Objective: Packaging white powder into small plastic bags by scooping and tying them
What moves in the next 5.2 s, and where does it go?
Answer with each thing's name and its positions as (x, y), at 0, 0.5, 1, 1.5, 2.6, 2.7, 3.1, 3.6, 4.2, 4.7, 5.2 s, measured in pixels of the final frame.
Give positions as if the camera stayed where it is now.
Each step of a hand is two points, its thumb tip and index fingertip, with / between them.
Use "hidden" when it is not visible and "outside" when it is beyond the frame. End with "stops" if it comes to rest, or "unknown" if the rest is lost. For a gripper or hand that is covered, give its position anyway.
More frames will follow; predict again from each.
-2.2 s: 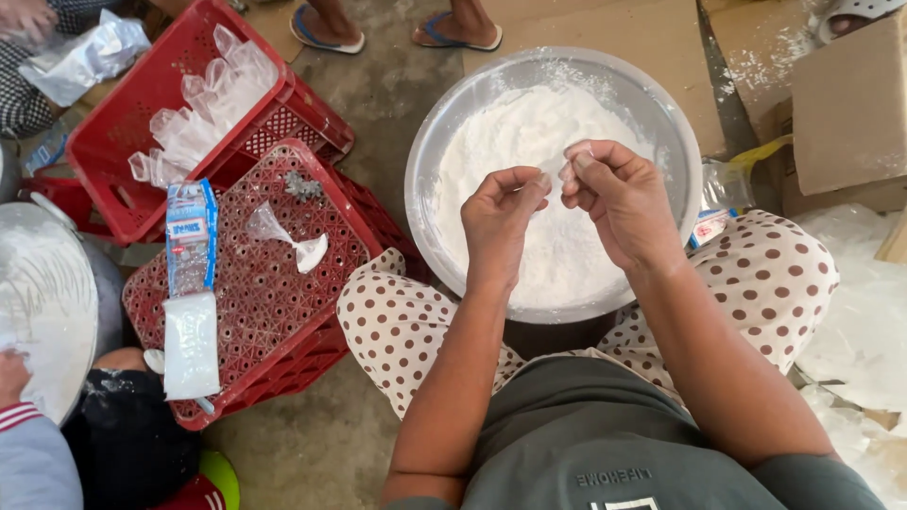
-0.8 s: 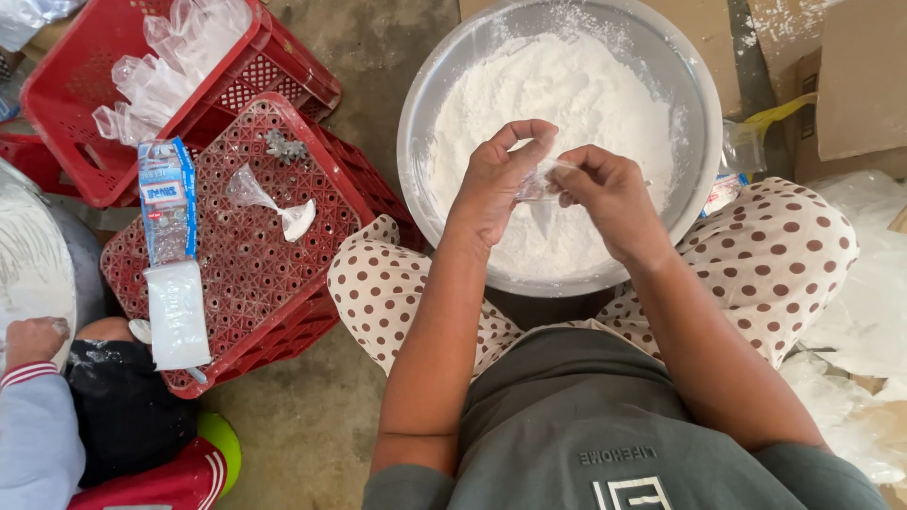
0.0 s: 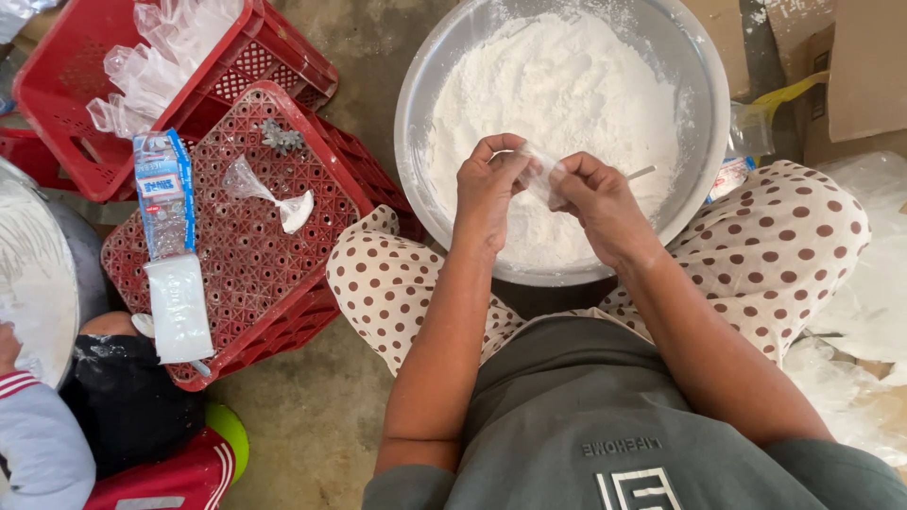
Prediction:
small clear plastic bag: (543, 174) (544, 181) (560, 181) (562, 181) (545, 186) (552, 187) (564, 181) (570, 180) (547, 187) stops
small metal spoon: (639, 173) (639, 173) (639, 173) hidden (585, 185) (575, 178) (574, 184) (580, 188) stops
left hand: (528, 155)/(520, 144) (521, 157)/(519, 141) (529, 182)/(553, 181) (531, 193)/(565, 180) (541, 207)/(546, 159) (543, 207)/(551, 159) (551, 205)/(566, 162) (550, 206)/(569, 161) (536, 214)/(552, 163) (540, 214)/(557, 163) (543, 215)/(559, 163)
right hand: (555, 178)/(554, 179) (558, 190)/(564, 161) (579, 176)/(572, 164) (585, 169)/(578, 157) (617, 178)/(602, 168) (593, 174)/(580, 169) (592, 182)/(578, 181) (590, 186)/(578, 181) (611, 180)/(598, 177) stops

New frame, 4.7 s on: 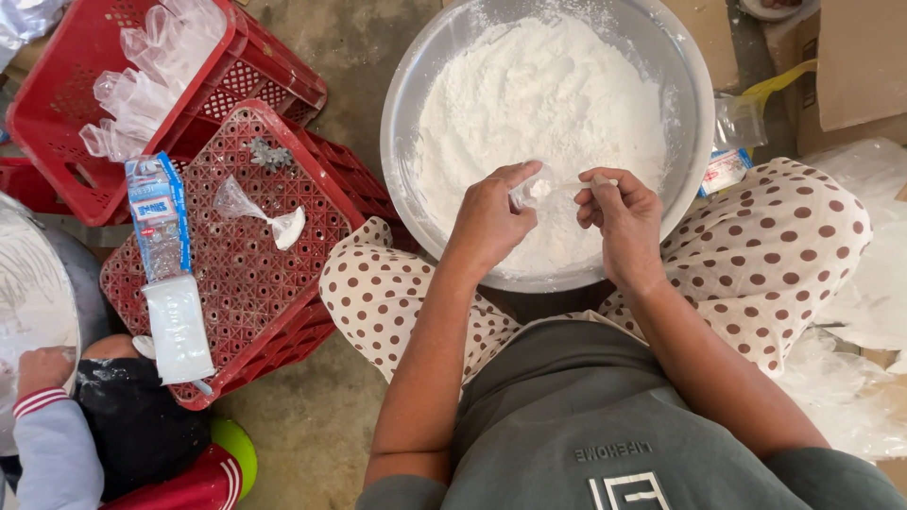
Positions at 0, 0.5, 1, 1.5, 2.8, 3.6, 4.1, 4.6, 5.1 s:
small clear plastic bag: (534, 191) (535, 190) (534, 190) (519, 184) (482, 93) (483, 100) (478, 101) (502, 116) (501, 110)
small metal spoon: (563, 187) (566, 184) (565, 184) (610, 174) stops
left hand: (523, 219)/(538, 166) (526, 219)/(540, 166) (523, 219)/(538, 166) (516, 208)/(527, 158) (492, 118)/(490, 108) (490, 127)/(487, 128) (485, 130)/(484, 124) (500, 143)/(498, 137) (499, 152)/(498, 152)
right hand: (596, 179)/(582, 177) (598, 178)/(584, 177) (597, 179)/(584, 177) (646, 166)/(632, 163) (489, 26)/(495, 30) (467, 44)/outside outside (501, 12)/outside (520, 50)/outside

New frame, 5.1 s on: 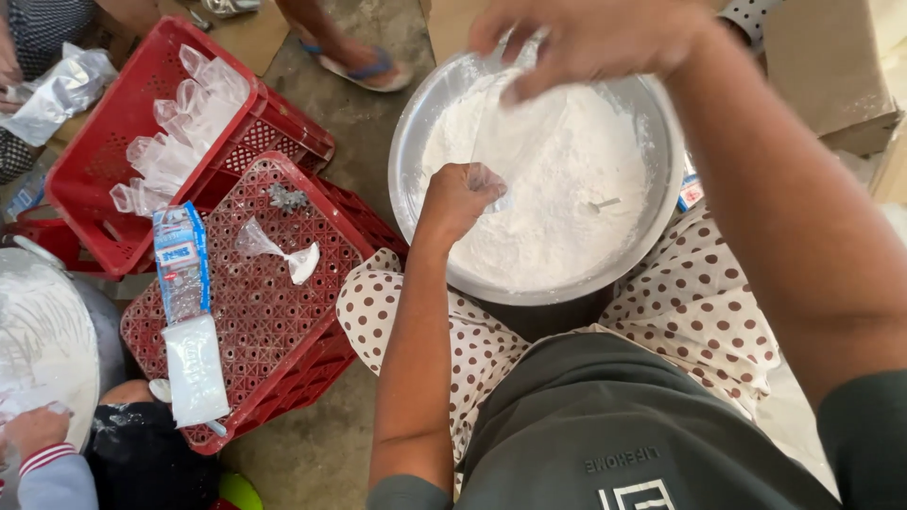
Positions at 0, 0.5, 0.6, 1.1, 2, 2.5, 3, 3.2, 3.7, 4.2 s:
small clear plastic bag: (499, 156) (573, 159) (608, 153) outside hidden hidden hidden hidden hidden hidden
small clear plastic bag: hidden hidden hidden hidden hidden hidden hidden hidden (794, 356) outside
left hand: (500, 192)/(499, 193) (558, 198)/(562, 183) (576, 209)/(585, 169) (542, 203)/(536, 175) (530, 225)/(525, 198) (536, 230)/(531, 204) (541, 228)/(536, 203) (544, 228)/(539, 203) (549, 229)/(546, 205) (724, 294)/(751, 246)
right hand: (514, 105)/(485, 50) (573, 138)/(562, 132) (669, 149)/(645, 153) outside (869, 326)/(866, 308) (788, 364)/(798, 357) (794, 414)/(786, 413) (790, 392)/(785, 396) (830, 378)/(827, 383) outside

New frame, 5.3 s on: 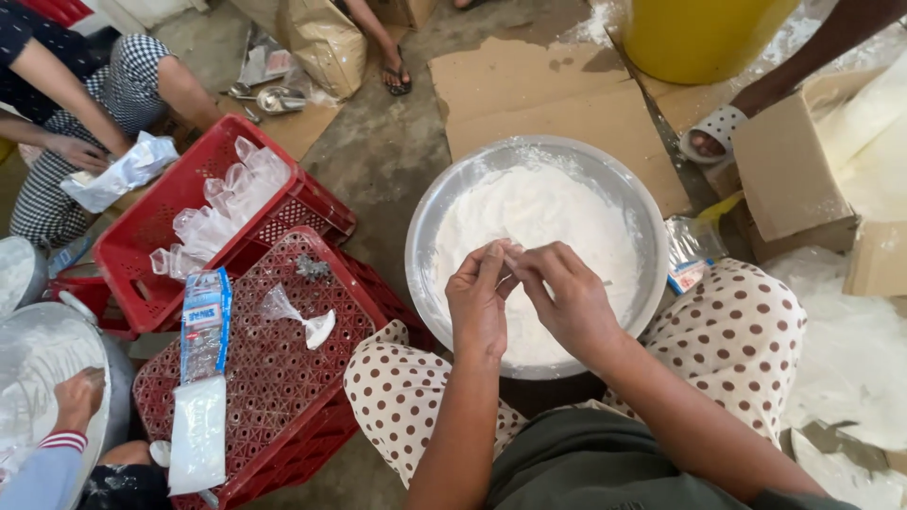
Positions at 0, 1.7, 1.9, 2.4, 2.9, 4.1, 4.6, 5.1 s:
small clear plastic bag: (513, 264) (510, 245) (509, 254) (477, 252) (489, 258) (508, 250) (477, 266) (484, 279)
left hand: (498, 249)/(506, 243) (475, 240)/(485, 238) (463, 248)/(473, 243) (439, 254)/(449, 251) (450, 258)/(460, 254) (462, 246)/(469, 246) (443, 264)/(450, 256) (456, 253)/(462, 247)
right hand: (520, 272)/(520, 264) (617, 301)/(607, 289) (607, 277)/(606, 262) (624, 250)/(630, 257) (621, 262)/(620, 269) (613, 275)/(617, 275) (618, 269)/(616, 268) (735, 204)/(739, 202)

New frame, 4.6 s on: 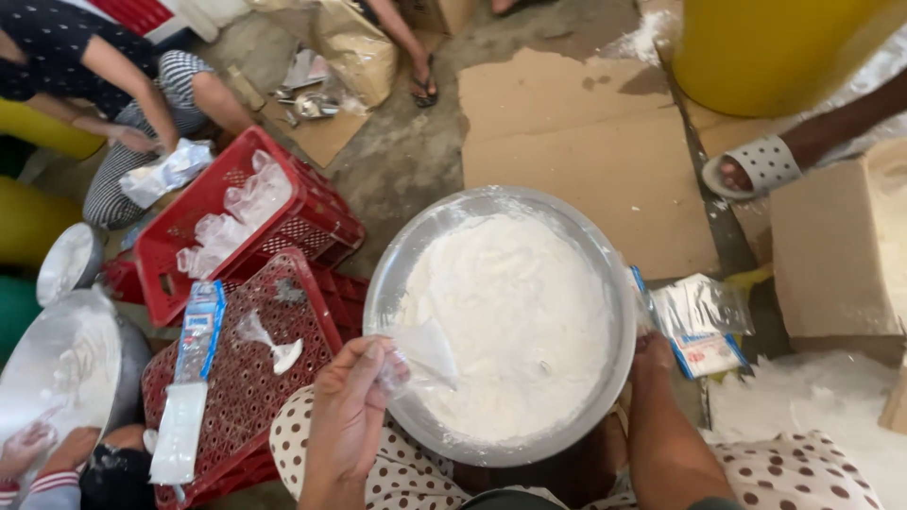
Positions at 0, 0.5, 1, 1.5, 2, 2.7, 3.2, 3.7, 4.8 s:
small clear plastic bag: (418, 357) (420, 376) (448, 363) (436, 350) (448, 339) (333, 292) (396, 277) (441, 314) (464, 336)
left hand: (379, 352)/(389, 343) (392, 343)/(406, 333) (435, 323)/(443, 317) (432, 323)/(437, 318) (426, 314)/(434, 315) (326, 245)/(336, 241) (385, 263)/(392, 266) (424, 297)/(431, 298) (448, 332)/(444, 321)
right hand: (655, 332)/(651, 330) (792, 300)/(797, 299) (451, 340)/(453, 343) (442, 336)/(444, 337) (464, 317)/(462, 324) (372, 280)/(356, 272) (414, 286)/(420, 288) (459, 293)/(462, 302) (477, 329)/(482, 318)

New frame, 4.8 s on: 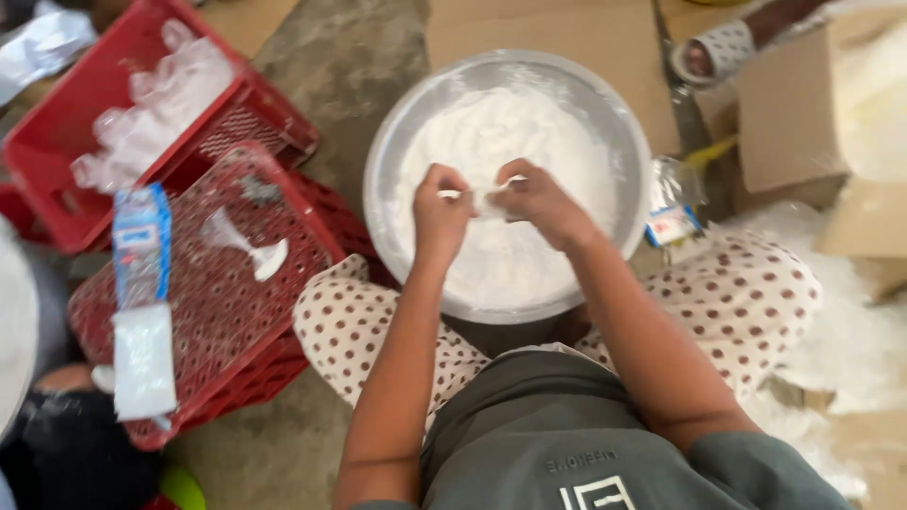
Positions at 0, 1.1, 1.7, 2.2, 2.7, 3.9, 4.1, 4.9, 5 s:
small clear plastic bag: (485, 203) (507, 215) (478, 187) (466, 186) (465, 182) (463, 193) (457, 188) (453, 193) (452, 194)
small metal spoon: hidden hidden hidden hidden (582, 236) (564, 209) (585, 222) (546, 205) (541, 192)
left hand: (469, 200)/(465, 188) (482, 223)/(498, 220) (465, 203)/(474, 175) (462, 201)/(460, 173) (456, 200)/(454, 171) (454, 207)/(453, 178) (452, 202)/(451, 176) (450, 210)/(452, 183) (453, 211)/(452, 181)
right hand: (499, 193)/(501, 184) (508, 191)/(505, 186) (576, 212)/(589, 196) (596, 228)/(597, 223) (601, 248)/(608, 248) (584, 217)/(584, 226) (605, 222)/(606, 231) (566, 208)/(565, 191) (560, 203)/(561, 188)

